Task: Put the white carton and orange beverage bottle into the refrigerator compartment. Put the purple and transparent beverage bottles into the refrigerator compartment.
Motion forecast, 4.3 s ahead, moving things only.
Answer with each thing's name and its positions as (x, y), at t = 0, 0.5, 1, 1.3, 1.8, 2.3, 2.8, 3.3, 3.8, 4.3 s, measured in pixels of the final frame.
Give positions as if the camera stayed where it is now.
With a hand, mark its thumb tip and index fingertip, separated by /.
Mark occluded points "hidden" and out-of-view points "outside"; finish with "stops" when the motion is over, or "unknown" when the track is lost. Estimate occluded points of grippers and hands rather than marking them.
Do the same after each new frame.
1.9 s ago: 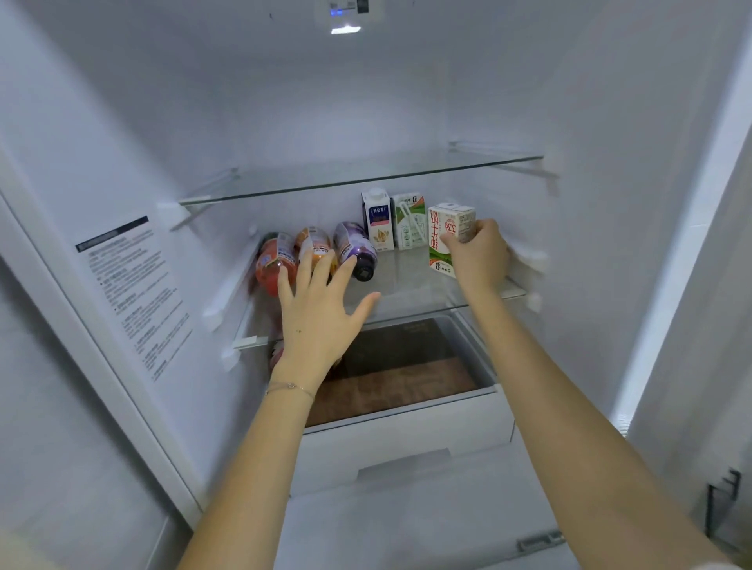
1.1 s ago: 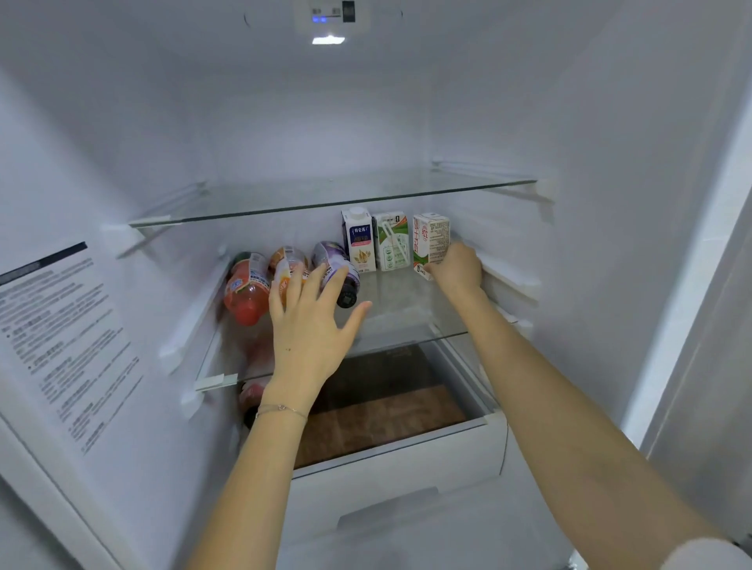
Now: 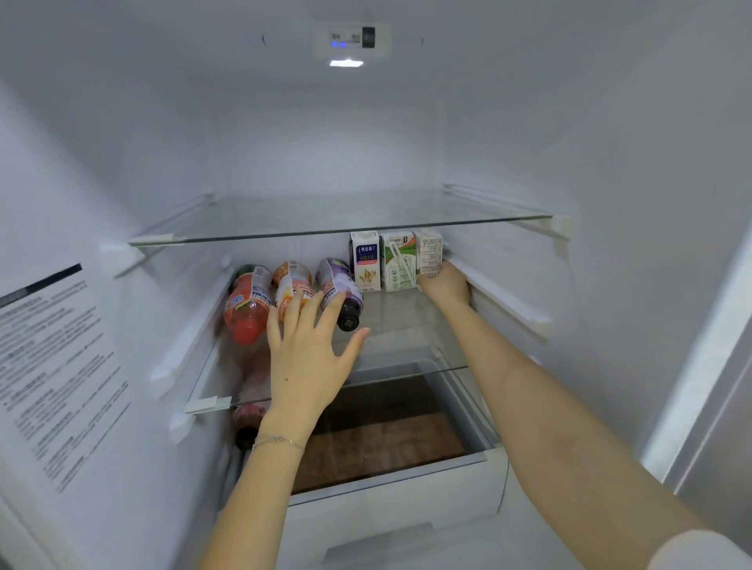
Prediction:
left hand: (362, 326)/(337, 295) (358, 325)/(334, 295) (357, 327)/(339, 298) (365, 346)/(349, 300) (507, 517)/(487, 408) unknown
right hand: (420, 274)/(420, 279) (428, 286)/(422, 276) (415, 299)/(414, 274) (432, 354)/(451, 299) outside/(581, 471) unknown

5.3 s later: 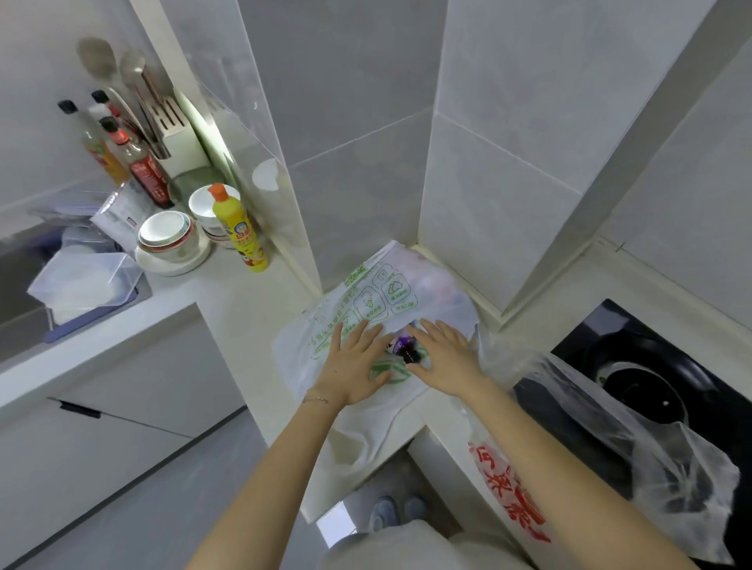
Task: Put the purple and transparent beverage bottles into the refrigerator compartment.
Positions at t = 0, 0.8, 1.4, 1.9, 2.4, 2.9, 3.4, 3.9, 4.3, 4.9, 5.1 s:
purple beverage bottle: (401, 347) (401, 347) (396, 344) (396, 332) (361, 331) (347, 342) stops
transparent beverage bottle with white and blue label: hidden (418, 332) (418, 332) (418, 332) (418, 332) (418, 332) (432, 338) (437, 341) (424, 352) stops
left hand: (393, 370)/(391, 330) (389, 352)/(382, 308) (373, 368)/(377, 328) (392, 346)/(386, 308) (378, 347)/(359, 313) (367, 356)/(347, 324) (363, 349)/(341, 324) stops
right hand: (406, 361)/(411, 321) (412, 365)/(419, 331) (398, 362)/(419, 352) (396, 342)/(415, 344) (400, 358)/(412, 331) (424, 363)/(432, 318) (432, 361)/(444, 312) (449, 369)/(452, 319) (440, 382)/(437, 338) (443, 388)/(447, 351) (443, 386)/(457, 374)

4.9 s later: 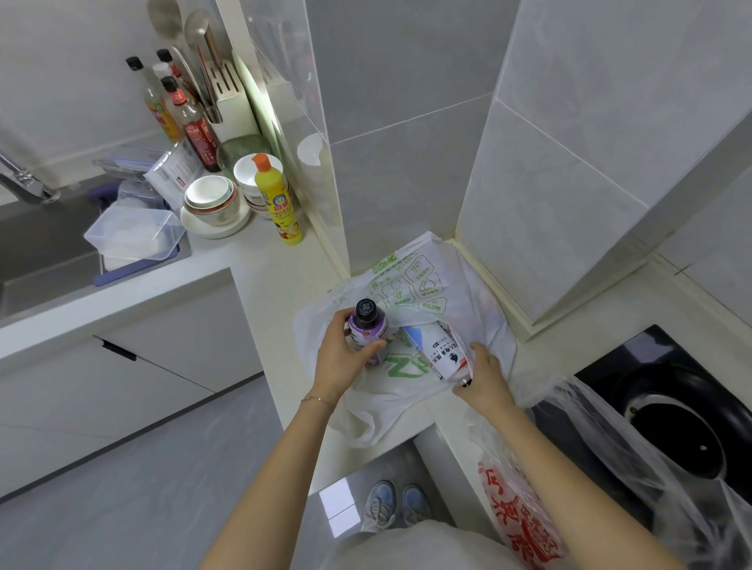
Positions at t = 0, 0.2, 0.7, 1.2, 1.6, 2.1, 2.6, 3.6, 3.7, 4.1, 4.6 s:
purple beverage bottle: (367, 329) (368, 328) (368, 328) (368, 328) (368, 328) (368, 329) (367, 328) (368, 326) (370, 326) (375, 338) (330, 472)
transparent beverage bottle with white and blue label: (439, 351) (442, 351) (442, 340) (426, 316) (424, 320) (411, 315) (408, 303) (413, 326) (414, 328) (421, 339) (413, 434)
left hand: (384, 341)/(362, 312) (384, 340)/(362, 311) (385, 341)/(362, 311) (385, 341)/(362, 311) (385, 341)/(362, 312) (384, 340)/(362, 312) (383, 339)/(362, 313) (385, 343)/(364, 314) (388, 347)/(367, 312) (390, 361)/(373, 328) (366, 479)/(310, 437)
right hand: (458, 389)/(468, 353) (458, 388)/(475, 378) (460, 368)/(476, 337) (443, 329)/(444, 312) (429, 321)/(442, 313) (409, 306)/(422, 287) (396, 331)/(416, 277) (398, 348)/(420, 309) (398, 350)/(422, 314) (398, 361)/(426, 324) (387, 457)/(401, 392)

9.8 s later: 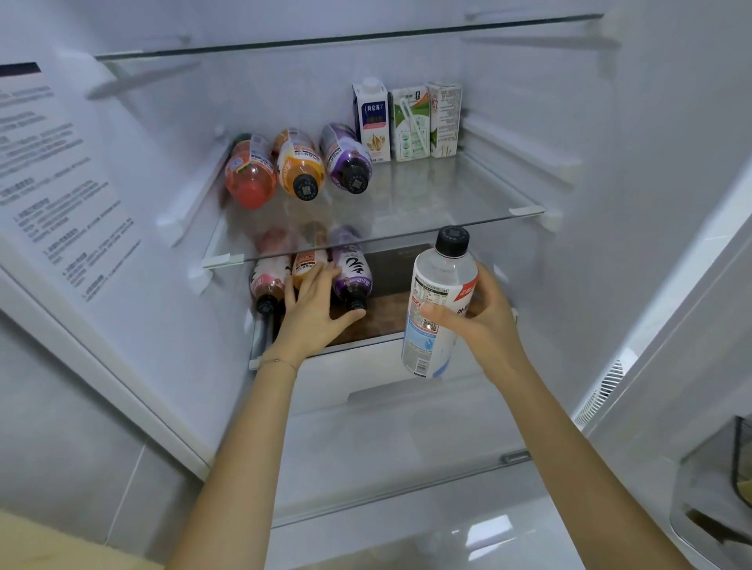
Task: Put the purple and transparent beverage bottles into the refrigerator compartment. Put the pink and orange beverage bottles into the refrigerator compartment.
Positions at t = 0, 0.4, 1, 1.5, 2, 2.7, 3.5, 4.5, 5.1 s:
purple beverage bottle: (350, 270) (349, 261) (348, 251) (348, 251) (348, 251) (348, 251) (348, 251) hidden hidden
transparent beverage bottle with white and blue label: (437, 304) (428, 286) (420, 277) (406, 277) (399, 270) (386, 247) (384, 257) hidden hidden
left hand: (362, 307)/(339, 265) (363, 296)/(350, 250) (391, 263)/(406, 246) (413, 274)/(405, 256) (415, 307)/(397, 261) (402, 279)/(382, 244) (437, 328)/(424, 280) unknown
right hand: (423, 309)/(444, 265) (409, 300)/(433, 249) (396, 294)/(422, 237) (391, 313)/(414, 243) (389, 329)/(408, 265) (390, 300)/(398, 249) (464, 371)/(496, 302) unknown

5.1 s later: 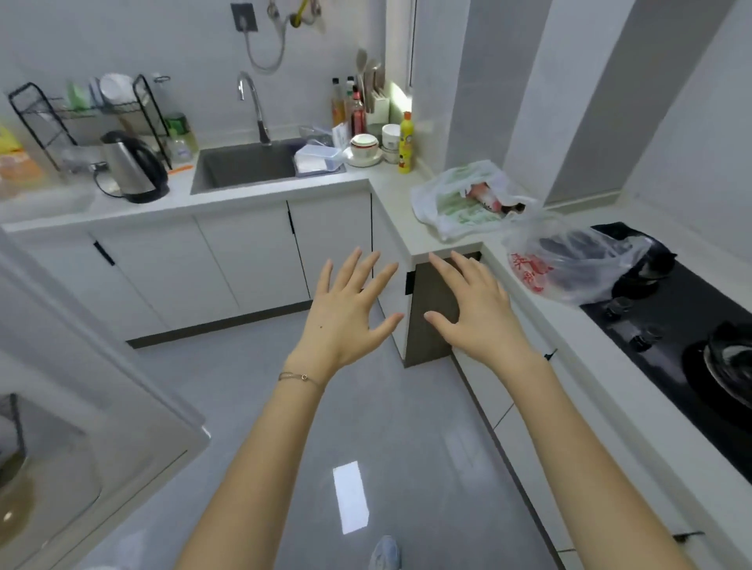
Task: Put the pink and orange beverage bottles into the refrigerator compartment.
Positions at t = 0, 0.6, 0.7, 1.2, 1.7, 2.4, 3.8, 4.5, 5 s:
pink beverage bottle: (485, 197) (485, 197) (485, 197) (485, 197) (485, 197) hidden (487, 180) (469, 170) (472, 171)
left hand: (400, 309)/(393, 259) (447, 237)/(442, 205) (459, 225)/(455, 196) (478, 189)/(470, 176) (469, 183)/(472, 177) (483, 187)/(487, 178) (487, 186)/(484, 172) (478, 179)/(470, 164) (481, 178)/(468, 168)
right hand: (428, 308)/(435, 249) (480, 254)/(496, 216) (492, 242)/(506, 208) (502, 201)/(505, 181) (493, 193)/(494, 183) (489, 199)/(492, 192) (501, 175)/(508, 175) (489, 192)/(489, 190) (495, 194)/(504, 183)

